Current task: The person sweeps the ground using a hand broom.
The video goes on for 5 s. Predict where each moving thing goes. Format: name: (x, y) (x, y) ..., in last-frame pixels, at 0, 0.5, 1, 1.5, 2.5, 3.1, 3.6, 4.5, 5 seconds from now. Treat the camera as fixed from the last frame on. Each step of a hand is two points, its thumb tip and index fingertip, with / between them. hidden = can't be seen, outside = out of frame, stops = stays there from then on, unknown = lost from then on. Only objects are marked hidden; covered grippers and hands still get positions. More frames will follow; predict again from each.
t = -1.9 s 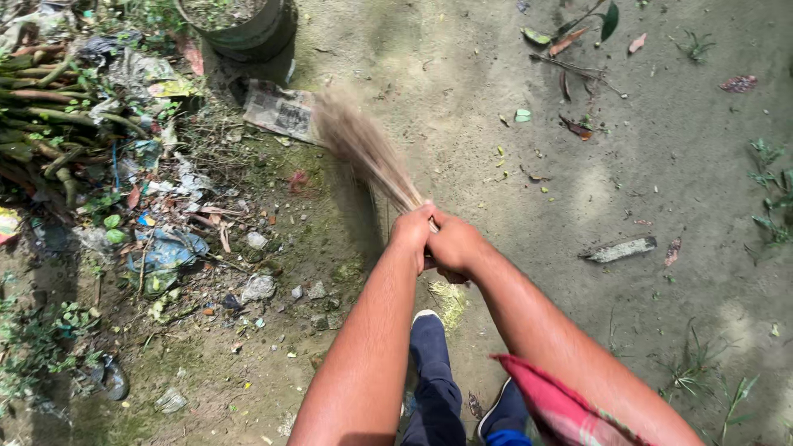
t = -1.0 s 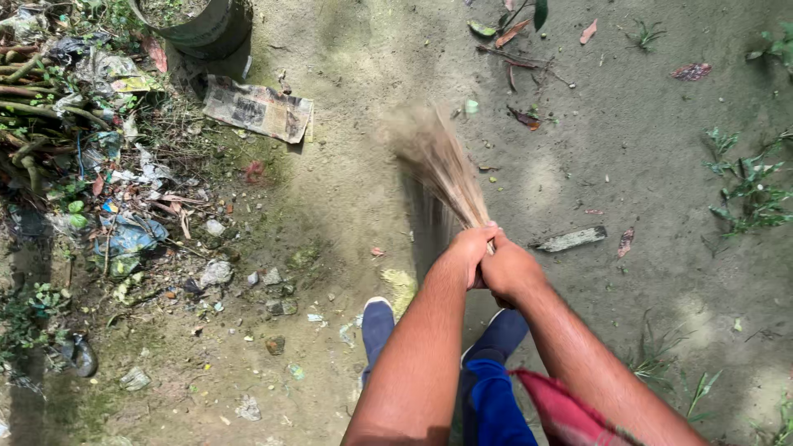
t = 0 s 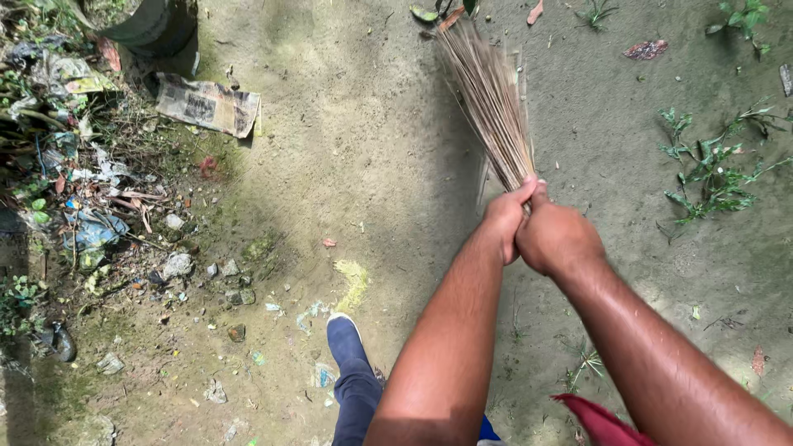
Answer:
straw hand broom: (496, 121) (588, 114) (391, 124) (563, 25) outside (332, 1) outside outside outside
left hand: (531, 177)/(545, 191) (618, 153)/(636, 168) (444, 156)/(450, 159) (572, 102)/(573, 128) (589, 40)/(593, 67) (389, 27)/(412, 39) outside outside outside
right hand: (525, 223)/(540, 195) (605, 205)/(616, 199) (457, 183)/(454, 166) (545, 111)/(575, 103) (571, 43)/(590, 54) (398, 53)/(401, 42) outside outside outside

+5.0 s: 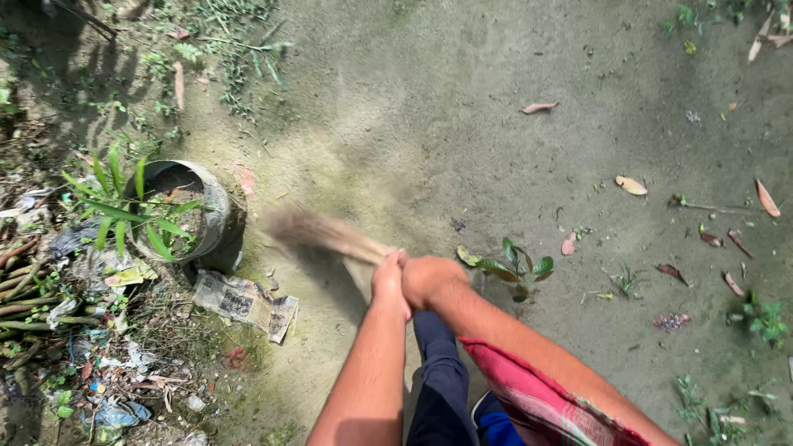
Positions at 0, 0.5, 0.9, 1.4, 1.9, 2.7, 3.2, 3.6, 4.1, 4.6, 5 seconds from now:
straw hand broom: (337, 238) (496, 148) (615, 211) (667, 323) outside (762, 435) outside (724, 118) outside outside outside
left hand: (394, 251)/(407, 252) (521, 221)/(524, 235) (630, 278)/(627, 292) (727, 397)/(719, 401) outside (723, 388)/(702, 399) outside (730, 170)/(742, 192) outside outside outside
right hand: (404, 267)/(409, 265) (512, 252)/(532, 229) (609, 312)/(628, 295) (741, 444)/(734, 415) outside (722, 401)/(701, 388) outside (727, 197)/(701, 180) outside outside outside

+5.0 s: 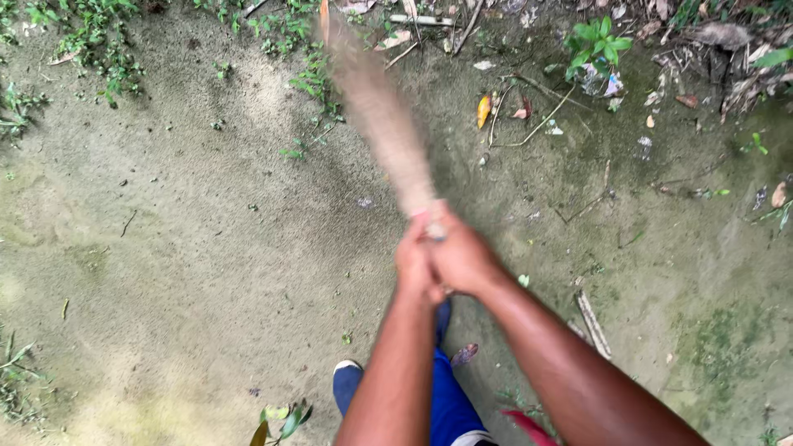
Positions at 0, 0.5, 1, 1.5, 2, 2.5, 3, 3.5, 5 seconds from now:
straw hand broom: (396, 149) (482, 115) (254, 216) (271, 315) outside outside outside outside outside
left hand: (423, 219)/(440, 215) (503, 149)/(517, 158) (333, 265)/(343, 249) (324, 326)/(344, 315) outside outside outside outside outside
right hand: (426, 243)/(430, 224) (487, 175)/(481, 183) (347, 278)/(347, 237) (308, 389)/(309, 363) outside outside outside outside outside

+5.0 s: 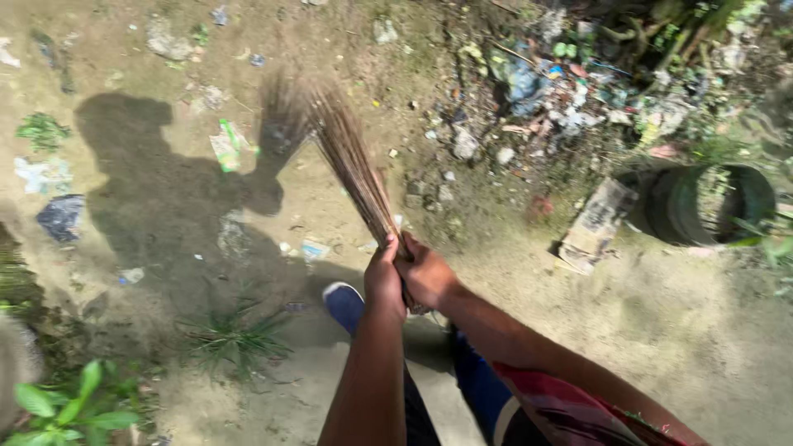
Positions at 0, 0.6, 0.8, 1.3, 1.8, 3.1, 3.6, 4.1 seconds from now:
straw hand broom: (361, 180) (186, 59) (158, 10) outside outside outside outside outside
left hand: (389, 236)/(405, 234) (217, 127)/(233, 141) (182, 67)/(202, 88) outside outside outside outside outside
right hand: (394, 258)/(400, 231) (209, 139)/(232, 127) (182, 86)/(206, 81) outside outside outside outside outside

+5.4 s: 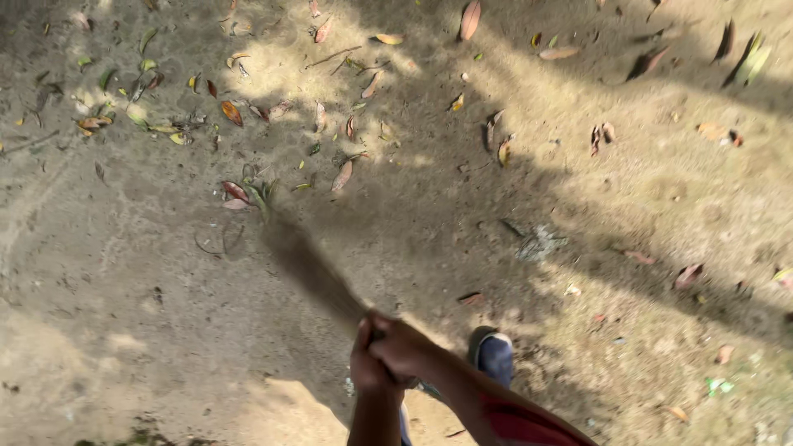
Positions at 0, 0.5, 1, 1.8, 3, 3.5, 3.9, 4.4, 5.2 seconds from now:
straw hand broom: (322, 280) (400, 240) (234, 261) (200, 275) (49, 255) (184, 213) (18, 210) (174, 127) (80, 97)
left hand: (362, 326)/(382, 312) (408, 284)/(420, 296) (240, 317)/(274, 320) (187, 332)/(212, 337) (76, 298)/(108, 297) (157, 253)/(192, 267) (43, 231)/(81, 231) (153, 179)/(181, 194) (87, 158)/(110, 168)
right hand: (376, 349)/(363, 324) (397, 297)/(399, 286) (228, 344)/(259, 310) (150, 355)/(201, 334) (58, 307)/(95, 288) (112, 262)/(157, 260) (21, 241)/(52, 229) (108, 182)/(152, 177) (20, 153)/(68, 145)

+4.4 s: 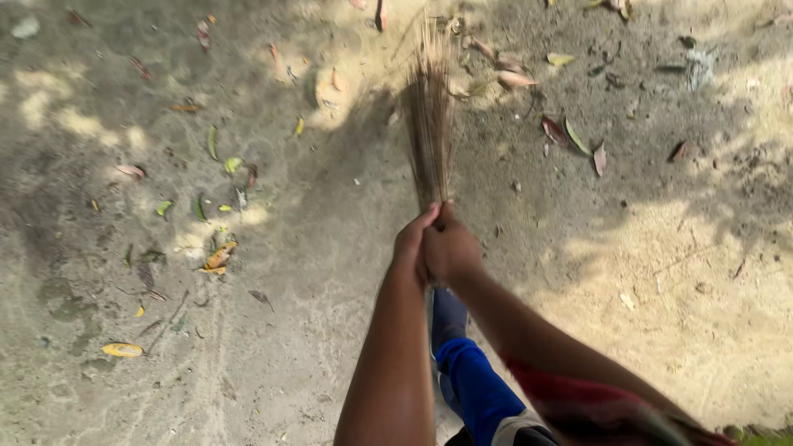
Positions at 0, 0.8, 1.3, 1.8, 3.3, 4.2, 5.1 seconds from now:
straw hand broom: (431, 136) (282, 193) (184, 341) (135, 238) (78, 168) (79, 66) outside
left hand: (432, 206)/(447, 209) (317, 251)/(338, 248) (228, 353)/(253, 337) (190, 286)/(208, 274) (128, 232)/(157, 226) (122, 130)/(145, 125) (42, 67)/(74, 74)
right hand: (427, 224)/(443, 198) (303, 271)/(319, 240) (227, 369)/(233, 356) (190, 306)/(201, 280) (120, 243)/(149, 217) (117, 139)/(147, 127) (3, 68)/(31, 68)

